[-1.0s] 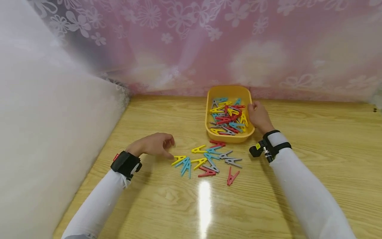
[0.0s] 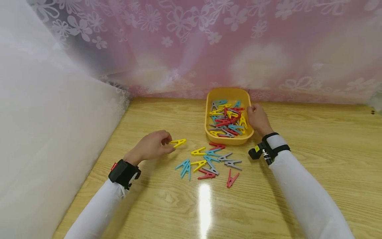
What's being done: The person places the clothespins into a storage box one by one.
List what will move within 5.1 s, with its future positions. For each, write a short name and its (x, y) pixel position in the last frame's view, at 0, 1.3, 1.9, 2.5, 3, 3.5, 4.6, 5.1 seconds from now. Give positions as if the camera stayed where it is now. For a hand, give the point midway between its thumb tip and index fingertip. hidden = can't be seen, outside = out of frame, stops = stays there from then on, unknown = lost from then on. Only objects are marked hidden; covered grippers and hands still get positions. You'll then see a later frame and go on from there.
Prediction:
yellow clothespin: (178, 143) (217, 113) stops
left hand: (176, 146) (214, 115) (182, 140) (178, 170) stops

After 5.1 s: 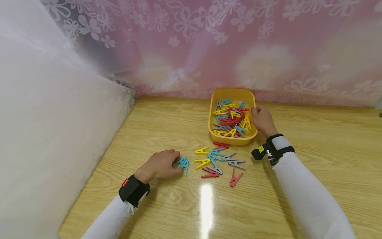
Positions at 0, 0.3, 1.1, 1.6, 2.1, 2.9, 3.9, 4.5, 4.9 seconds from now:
blue clothespin: (181, 162) (180, 163) (180, 163) (183, 144) (226, 107) (234, 120) stops
blue clothespin: (185, 165) (183, 168) (185, 170) (185, 170) (185, 170) (185, 170) (184, 169) (182, 165) (190, 133)
left hand: (182, 167) (181, 168) (180, 169) (183, 147) (225, 112) (192, 132) (187, 177) (182, 174) (191, 141)

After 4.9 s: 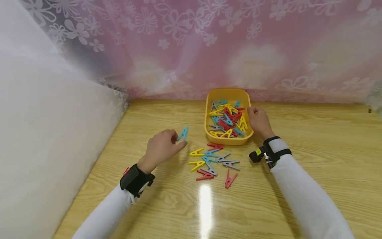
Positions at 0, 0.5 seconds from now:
blue clothespin: (183, 135) (212, 107)
left hand: (184, 144) (210, 116)

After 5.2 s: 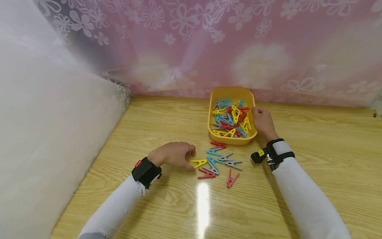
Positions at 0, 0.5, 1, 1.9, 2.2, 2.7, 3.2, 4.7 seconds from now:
yellow clothespin: (199, 163) (200, 162) (198, 151) (220, 110) (221, 117) stops
red clothespin: (207, 175) (207, 175) (207, 175) (207, 175) (207, 175) (207, 175) (207, 176) (227, 113)
left hand: (196, 164) (195, 165) (194, 153) (225, 112) (219, 112) (203, 132) (203, 170) (224, 116)

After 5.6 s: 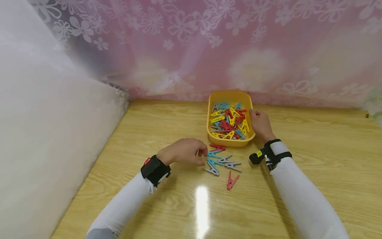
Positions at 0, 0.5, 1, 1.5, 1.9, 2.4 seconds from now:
gray clothespin: (213, 171) (213, 171) (214, 173) (214, 163) (224, 127) (224, 108)
left hand: (207, 160) (209, 167) (209, 170) (208, 162) (218, 130) (225, 111)

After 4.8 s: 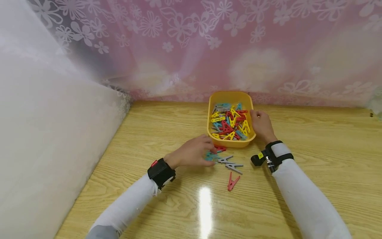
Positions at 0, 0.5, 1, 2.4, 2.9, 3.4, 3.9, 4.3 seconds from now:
blue clothespin: (211, 157) (226, 105) (234, 115) stops
left hand: (218, 159) (233, 114) (230, 113) (220, 156) (218, 156) stops

